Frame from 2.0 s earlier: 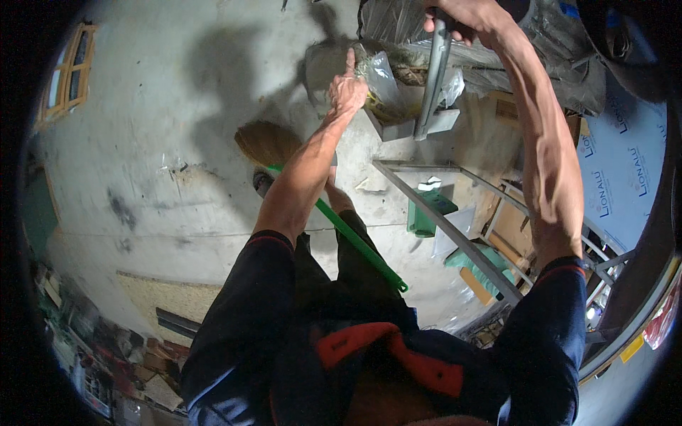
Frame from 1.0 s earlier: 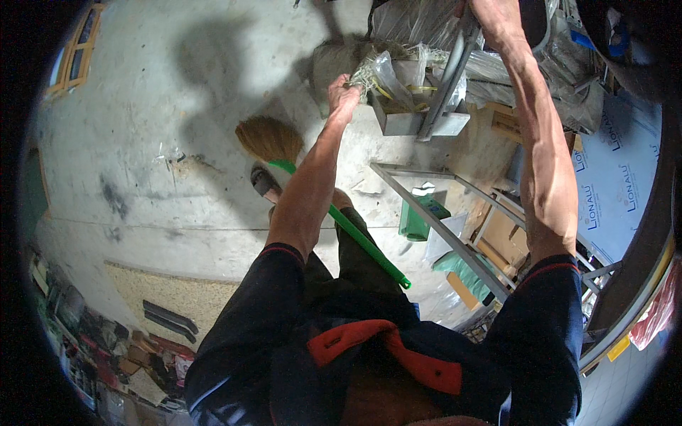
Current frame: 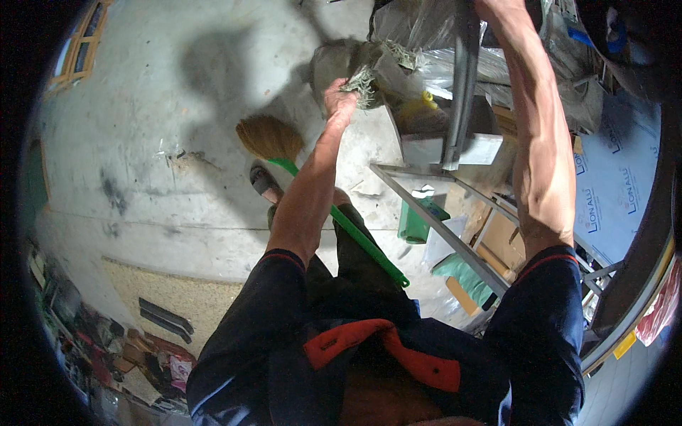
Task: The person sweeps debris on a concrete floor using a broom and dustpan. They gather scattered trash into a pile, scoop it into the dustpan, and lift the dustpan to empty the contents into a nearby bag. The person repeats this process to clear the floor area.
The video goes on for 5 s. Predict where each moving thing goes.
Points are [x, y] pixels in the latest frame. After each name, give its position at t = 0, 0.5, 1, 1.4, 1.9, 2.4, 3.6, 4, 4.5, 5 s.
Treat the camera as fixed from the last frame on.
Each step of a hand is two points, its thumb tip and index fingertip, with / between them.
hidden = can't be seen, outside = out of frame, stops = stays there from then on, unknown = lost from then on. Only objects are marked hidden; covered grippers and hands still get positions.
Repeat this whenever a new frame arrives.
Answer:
straw broom with green handle: [322, 199] [322, 199] [322, 199] [322, 199] [322, 199] [322, 199] [287, 194] [314, 209] [356, 189] [268, 208]
long-handled metal dustpan: [448, 130] [468, 142] [472, 129] [387, 112] [456, 129] [429, 113] [295, 177] [194, 162] [158, 249] [197, 265]
bunch of clear plastic wrap and yellow scraps: [416, 91] [421, 83] [408, 72] [399, 72] [389, 73] [389, 73] [389, 73] [389, 73] hidden hidden
left hand: [358, 93]/[351, 79] [354, 99]/[351, 92] [356, 99]/[351, 93] [345, 104]/[341, 101] [339, 101]/[339, 94] [342, 82]/[339, 73] [258, 308]/[268, 286] [206, 330]/[210, 308] [204, 324]/[201, 312] [232, 317]/[231, 312]
right hand: [468, 26]/[470, 36] [455, 15]/[458, 26] outside outside outside/[493, 6] outside/[508, 14] [350, 245]/[356, 229] [396, 280]/[399, 270] [371, 234]/[376, 234] [284, 247]/[291, 246]

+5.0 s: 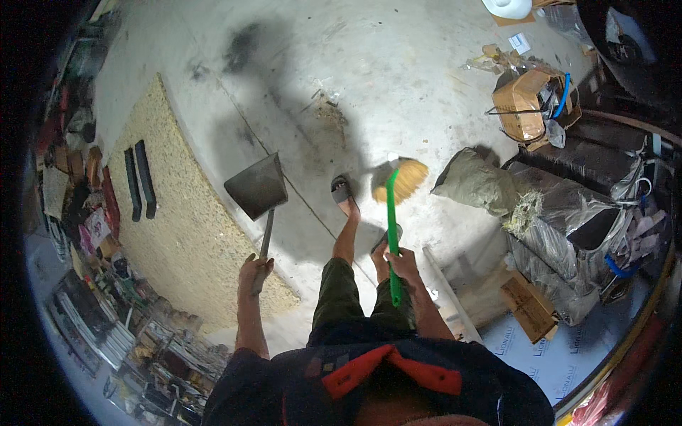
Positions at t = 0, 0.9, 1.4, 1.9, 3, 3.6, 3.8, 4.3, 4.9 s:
straw broom with green handle: [392, 218] [350, 135] [411, 23] [392, 6] outside outside outside outside outside
long-handled metal dustpan: [257, 186] [294, 164] [312, 150] [312, 142] [311, 150] stops
translucent plastic bag: hidden hidden hidden hidden hidden hidden outside outside [284, 26]
left hand: [261, 259]/[256, 254] [286, 219]/[290, 220] [271, 189]/[281, 188] [286, 186]/[284, 186] [335, 213]/[351, 227] [396, 159]/[398, 166] [398, 150]/[400, 157] [411, 171]/[413, 177] [412, 223]/[406, 230]
right hand: [387, 254]/[389, 257] [375, 183]/[379, 184] [470, 73]/[469, 59] [410, 20]/[415, 20] [482, 10]/[486, 1] outside outside outside outside

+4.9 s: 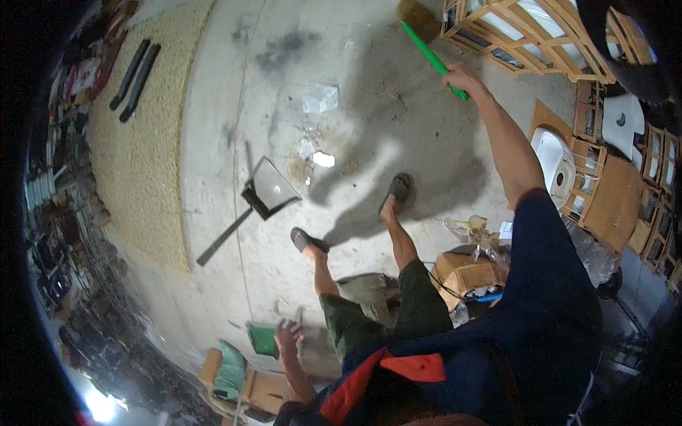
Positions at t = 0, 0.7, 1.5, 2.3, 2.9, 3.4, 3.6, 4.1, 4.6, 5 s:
straw broom with green handle: [428, 53] [443, 169] [354, 217] [302, 249] [283, 255] [250, 171] [289, 215] [357, 231] [305, 253] [309, 252]
white crumpled scrap: [323, 159] [323, 159] [323, 159] [273, 206] [278, 199] [277, 201] [276, 203] [274, 205] hidden hidden
translucent plastic bag: [320, 99] [260, 176] [221, 172] [221, 172] [221, 172] [232, 169] [252, 215] [275, 207] [259, 212] [257, 205]
pile of dirt and straw debris: [304, 167] [304, 167] [304, 167] [268, 199] [232, 227] [247, 209] [252, 224] [257, 225] [261, 226] [263, 226]
left hand: [286, 323]/[283, 319] [211, 244]/[213, 244] [219, 235]/[215, 233] [217, 238]/[213, 236] [216, 248]/[214, 247] [219, 240]/[216, 239] [216, 238]/[215, 237] [224, 236]/[219, 233] [221, 229]/[218, 227] [213, 242]/[210, 239]
right hand: [447, 83]/[445, 80] [462, 253]/[473, 232] [380, 270]/[385, 248] [343, 318]/[343, 296] [349, 349]/[351, 318] [308, 181]/[296, 171] [360, 232]/[343, 220] [391, 311]/[396, 298] [354, 315]/[354, 301] [348, 333]/[351, 319]

